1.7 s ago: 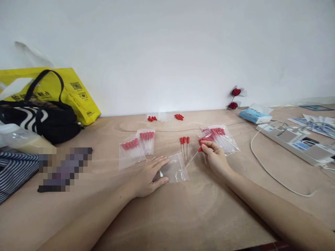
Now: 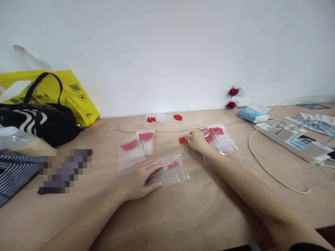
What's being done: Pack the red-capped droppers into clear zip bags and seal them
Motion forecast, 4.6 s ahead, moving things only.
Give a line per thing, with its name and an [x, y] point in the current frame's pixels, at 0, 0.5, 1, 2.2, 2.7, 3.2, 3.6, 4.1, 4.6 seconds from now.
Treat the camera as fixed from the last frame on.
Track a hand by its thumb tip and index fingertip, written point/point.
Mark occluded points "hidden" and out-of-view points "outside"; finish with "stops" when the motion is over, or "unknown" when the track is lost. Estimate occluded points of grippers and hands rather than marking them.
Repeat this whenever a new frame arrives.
red-capped dropper: [187, 147] [198, 150] [191, 157] [169, 170] [169, 170] hidden hidden hidden hidden
red-capped dropper: [184, 149] [184, 149] [184, 149] [186, 149] [193, 155] [179, 164] [170, 170] hidden hidden
red-capped dropper: [181, 149] [181, 149] [181, 149] [181, 149] [181, 149] [181, 149] [181, 149] [182, 147] [194, 152]
right hand: [188, 138]/[187, 138] [195, 134]/[197, 136] [201, 142]/[202, 145] [183, 140]/[185, 143] [202, 141]/[202, 140] [187, 162]/[188, 159] [179, 170]/[181, 173] [179, 141]/[181, 140] [202, 137]/[204, 137]

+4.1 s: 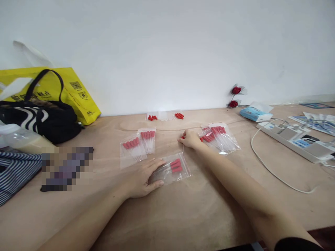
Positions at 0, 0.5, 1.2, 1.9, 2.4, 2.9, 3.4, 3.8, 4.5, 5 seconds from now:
red-capped dropper: [183, 146] [196, 151] [188, 158] [175, 166] [173, 168] hidden hidden hidden hidden hidden
red-capped dropper: [204, 147] [204, 147] [204, 147] [204, 147] [204, 147] [204, 148] [200, 151] [197, 154] [191, 165] [183, 169]
right hand: [180, 140]/[183, 139] [205, 136]/[206, 136] [197, 150]/[200, 150] [184, 167]/[182, 168] [180, 166]/[181, 168] [200, 143]/[202, 139] [203, 141]/[201, 135] [201, 145]/[202, 141] [197, 165]/[197, 161] [195, 167]/[186, 163]

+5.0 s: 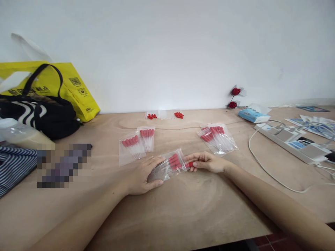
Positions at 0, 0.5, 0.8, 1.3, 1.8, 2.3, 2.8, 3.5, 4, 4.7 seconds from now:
clear zip bag: [169, 165] [169, 165] [168, 165] [173, 172] [182, 150] [181, 147] [178, 146] [176, 143] stops
red-capped dropper: [182, 167] [175, 169] [173, 170] hidden hidden hidden hidden hidden hidden hidden
left hand: [162, 182]/[166, 160] [161, 181]/[165, 160] [161, 181]/[166, 160] [164, 181]/[173, 167] [176, 157]/[171, 157] [172, 158]/[171, 161] [170, 161]/[170, 156] [167, 153]/[169, 153] stops
right hand: [193, 166]/[184, 162] [186, 169]/[185, 168] [183, 171]/[184, 169] [188, 169]/[192, 168] [189, 164]/[187, 154] [175, 156]/[174, 152] [183, 161]/[181, 148] [189, 152]/[188, 153] [189, 150]/[188, 153] [173, 152]/[175, 154]

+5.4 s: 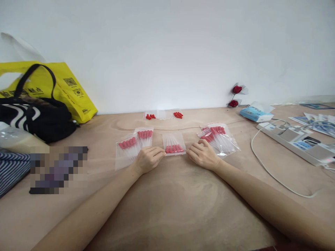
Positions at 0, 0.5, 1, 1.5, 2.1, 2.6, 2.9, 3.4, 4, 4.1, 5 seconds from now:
clear zip bag: [174, 144] [177, 134] stops
zip bag of red-capped droppers: [128, 151] [131, 152] [130, 149] [159, 143] [165, 154] [165, 149] [165, 149] [164, 148] [164, 150] [164, 150] [162, 147]
left hand: [165, 154]/[166, 155] [141, 132]/[139, 130] [128, 134]/[124, 137] [162, 141]/[161, 140] [164, 164]/[168, 161] [157, 159]/[159, 160] [157, 158]/[159, 159] [160, 159]/[161, 160] [159, 160]/[161, 162] [159, 160]/[161, 162] [144, 146]/[144, 140]
right hand: [188, 153]/[187, 153] [182, 141]/[181, 141] [184, 143]/[182, 141] [168, 160]/[168, 148] [176, 163]/[172, 157] [181, 154]/[178, 154] [181, 155]/[180, 156] [170, 157]/[170, 156] [171, 158]/[173, 159] [174, 157]/[176, 158] [177, 150]/[171, 152]

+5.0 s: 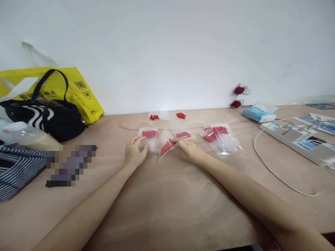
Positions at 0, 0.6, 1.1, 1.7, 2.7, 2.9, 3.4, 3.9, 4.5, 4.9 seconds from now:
zip bag of red-capped droppers: [166, 144] [172, 130] stops
zip bag of red-capped droppers: [150, 139] [149, 140] [155, 141] [165, 143] [170, 151] [170, 151] stops
left hand: [149, 144]/[148, 139] [143, 130]/[139, 132] unknown
right hand: [180, 149]/[174, 151] [179, 136]/[180, 137] [173, 142]/[172, 139] [168, 151]/[167, 147] [184, 162]/[185, 163] [183, 162]/[185, 163] [184, 159]/[183, 159] [180, 159]/[181, 160] [179, 160]/[181, 162] [182, 159]/[182, 161]

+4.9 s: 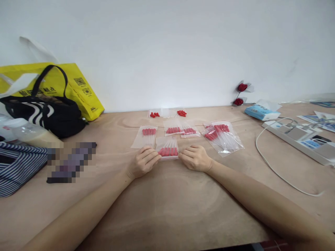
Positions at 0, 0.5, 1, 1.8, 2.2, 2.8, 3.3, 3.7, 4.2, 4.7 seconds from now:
zip bag of red-capped droppers: [167, 148] [168, 149] [169, 160] [162, 129] stops
zip bag of red-capped droppers: [146, 137] [146, 137] [146, 137] [145, 148] [147, 166] [175, 157] [176, 154] [177, 151] [175, 152] [173, 151]
left hand: [159, 158]/[162, 159] [158, 160]/[159, 162] [148, 146]/[147, 137] [145, 158]/[150, 150] [135, 165]/[149, 165] [165, 168]/[170, 164] [168, 172]/[170, 167] [166, 162]/[169, 161] stops
right hand: [182, 157]/[183, 159] [181, 156]/[182, 158] [177, 170]/[176, 163] [169, 132]/[167, 132] [178, 155]/[172, 149] [192, 167]/[185, 164] [191, 161]/[189, 161] [190, 158]/[188, 159] [184, 159]/[181, 159] [178, 159]/[179, 160]

